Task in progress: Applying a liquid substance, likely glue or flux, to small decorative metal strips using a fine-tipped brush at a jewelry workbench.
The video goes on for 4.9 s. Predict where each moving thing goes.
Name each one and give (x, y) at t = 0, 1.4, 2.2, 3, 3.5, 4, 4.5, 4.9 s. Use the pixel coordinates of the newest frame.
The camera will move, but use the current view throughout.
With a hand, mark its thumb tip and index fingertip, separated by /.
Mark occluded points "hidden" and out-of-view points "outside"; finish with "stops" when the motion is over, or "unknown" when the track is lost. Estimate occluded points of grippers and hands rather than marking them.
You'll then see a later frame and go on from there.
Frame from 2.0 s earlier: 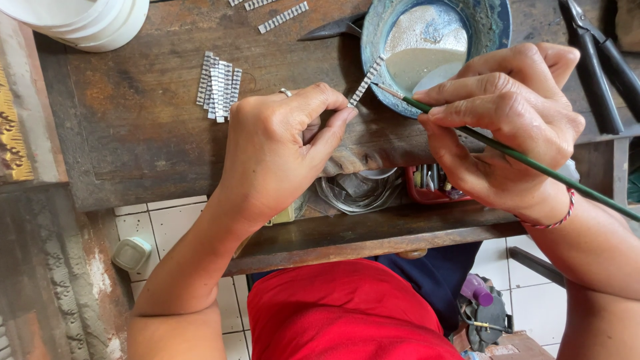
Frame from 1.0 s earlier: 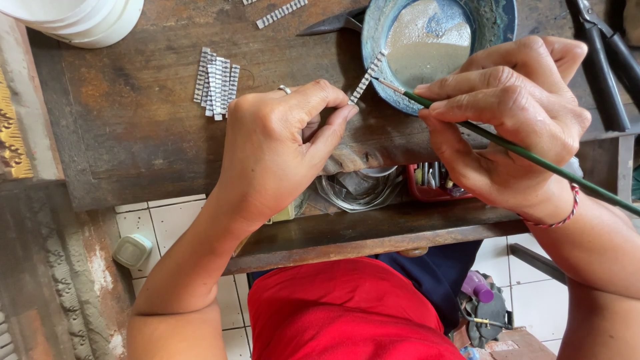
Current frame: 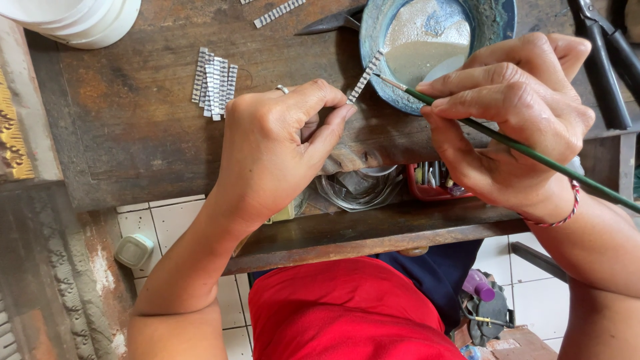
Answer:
green fine-tipped paintbrush: (513, 144) (518, 143) (519, 139) (508, 158) (505, 155) stops
right hand: (430, 94)/(439, 111) (436, 90)/(442, 109) (442, 88)/(445, 107) (421, 109)/(430, 123) (422, 104)/(430, 121) (419, 105)/(427, 121) stops

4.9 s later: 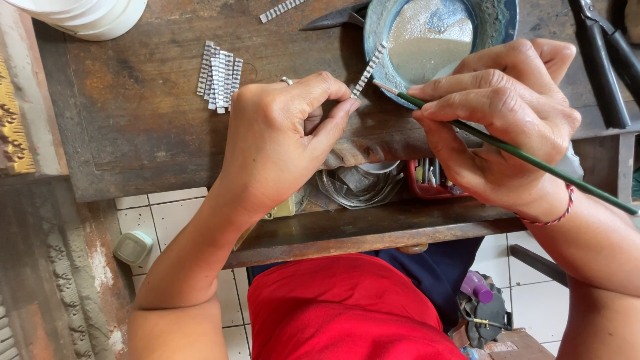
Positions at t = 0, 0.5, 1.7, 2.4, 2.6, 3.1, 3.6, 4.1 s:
green fine-tipped paintbrush: (505, 146) (511, 146) (500, 148) (591, 42) (571, 64) (549, 94) (538, 103) (535, 104)
small segmented silver strip: (369, 69) (369, 69) (369, 70) (375, 71) (373, 71) (374, 71) (369, 79) (367, 83)
left hand: (353, 100)/(343, 113) (351, 99)/(343, 109) (353, 100)/(342, 110) (347, 90)/(340, 103) (348, 90)/(341, 103) (348, 91)/(341, 99) (354, 93)/(328, 107) (360, 90)/(358, 81)
right hand: (419, 98)/(431, 111) (428, 100)/(437, 114) (418, 99)/(424, 116) (529, 23)/(549, 27) (503, 34)/(511, 43) (477, 45)/(464, 60) (466, 51)/(450, 63) (462, 48)/(448, 68)

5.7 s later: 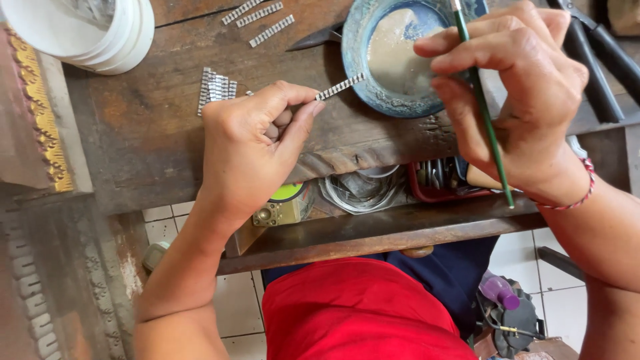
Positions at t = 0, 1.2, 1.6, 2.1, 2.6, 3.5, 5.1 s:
green fine-tipped paintbrush: (480, 96) (469, 67) (488, 72) (501, 101) (492, 107) (477, 145) hidden
left hand: (320, 105)/(316, 108) (312, 105)/(308, 112) (310, 106)/(306, 113) (308, 106)/(305, 116) (309, 106)/(305, 113) (307, 107)/(303, 116) (311, 92)/(307, 95)
right hand: (432, 63)/(443, 69) (496, 49)/(532, 94) (488, 75)/(504, 64) (437, 124)/(452, 114) (420, 123)/(430, 122) (400, 137)/(403, 143) unknown

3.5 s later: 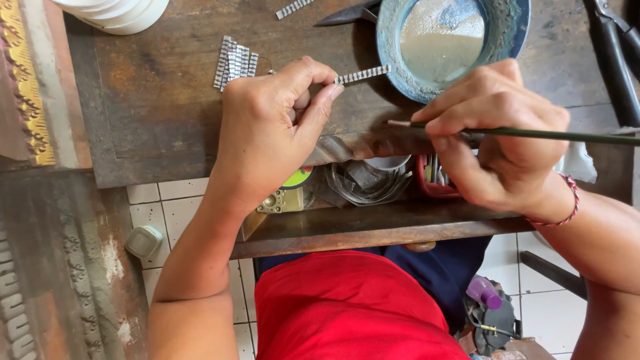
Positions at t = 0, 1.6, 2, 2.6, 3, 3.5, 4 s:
green fine-tipped paintbrush: (520, 133) hidden hidden (539, 69) (533, 70) (536, 75) (532, 75)
left hand: (335, 85)/(331, 95) (337, 71)/(333, 74) (338, 82)/(338, 83) (339, 83)/(337, 88) (341, 86)/(336, 91) (337, 87)/(333, 94) (334, 88)/(330, 96)

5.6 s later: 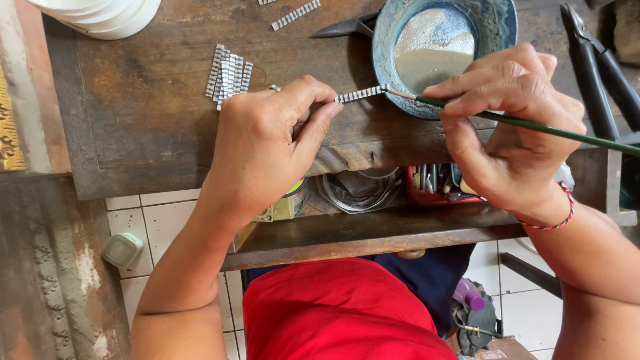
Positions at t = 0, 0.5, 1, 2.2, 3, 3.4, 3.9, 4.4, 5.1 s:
green fine-tipped paintbrush: (517, 121) (514, 125) (512, 125) (510, 128) (511, 130) (508, 179) (512, 143) (503, 145) (497, 139)
right hand: (453, 104)/(453, 120) (453, 103)/(451, 123) (453, 104)/(453, 121) (450, 105)/(450, 122) (449, 106)/(455, 122) (434, 155)/(440, 174) (445, 111)/(445, 126) (440, 113)/(437, 132) (445, 113)/(433, 127)

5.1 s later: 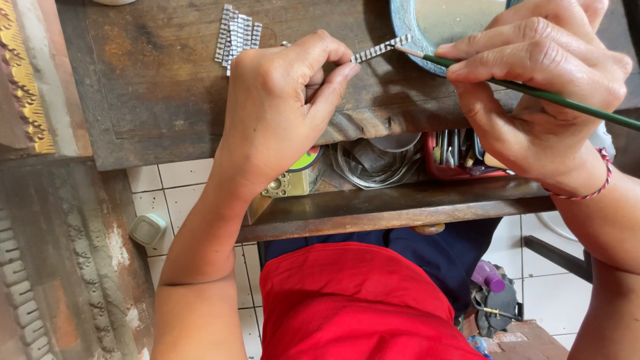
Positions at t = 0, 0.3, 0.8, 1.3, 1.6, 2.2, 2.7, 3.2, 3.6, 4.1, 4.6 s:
green fine-tipped paintbrush: (528, 90) (528, 91) (581, 49) (571, 68) (565, 73) outside outside outside (568, 45) (559, 48) (562, 48)
small segmented silver strip: (381, 48) (381, 48) (379, 49) (382, 48) (381, 48) (373, 38) (377, 42) stops
right hand: (469, 65)/(454, 81) (462, 63)/(454, 82) (530, 21)/(537, 39) (505, 43)/(515, 63) (497, 44)/(499, 66) outside outside outside (495, 36)/(511, 43) (487, 39)/(500, 48) (490, 33)/(502, 45)

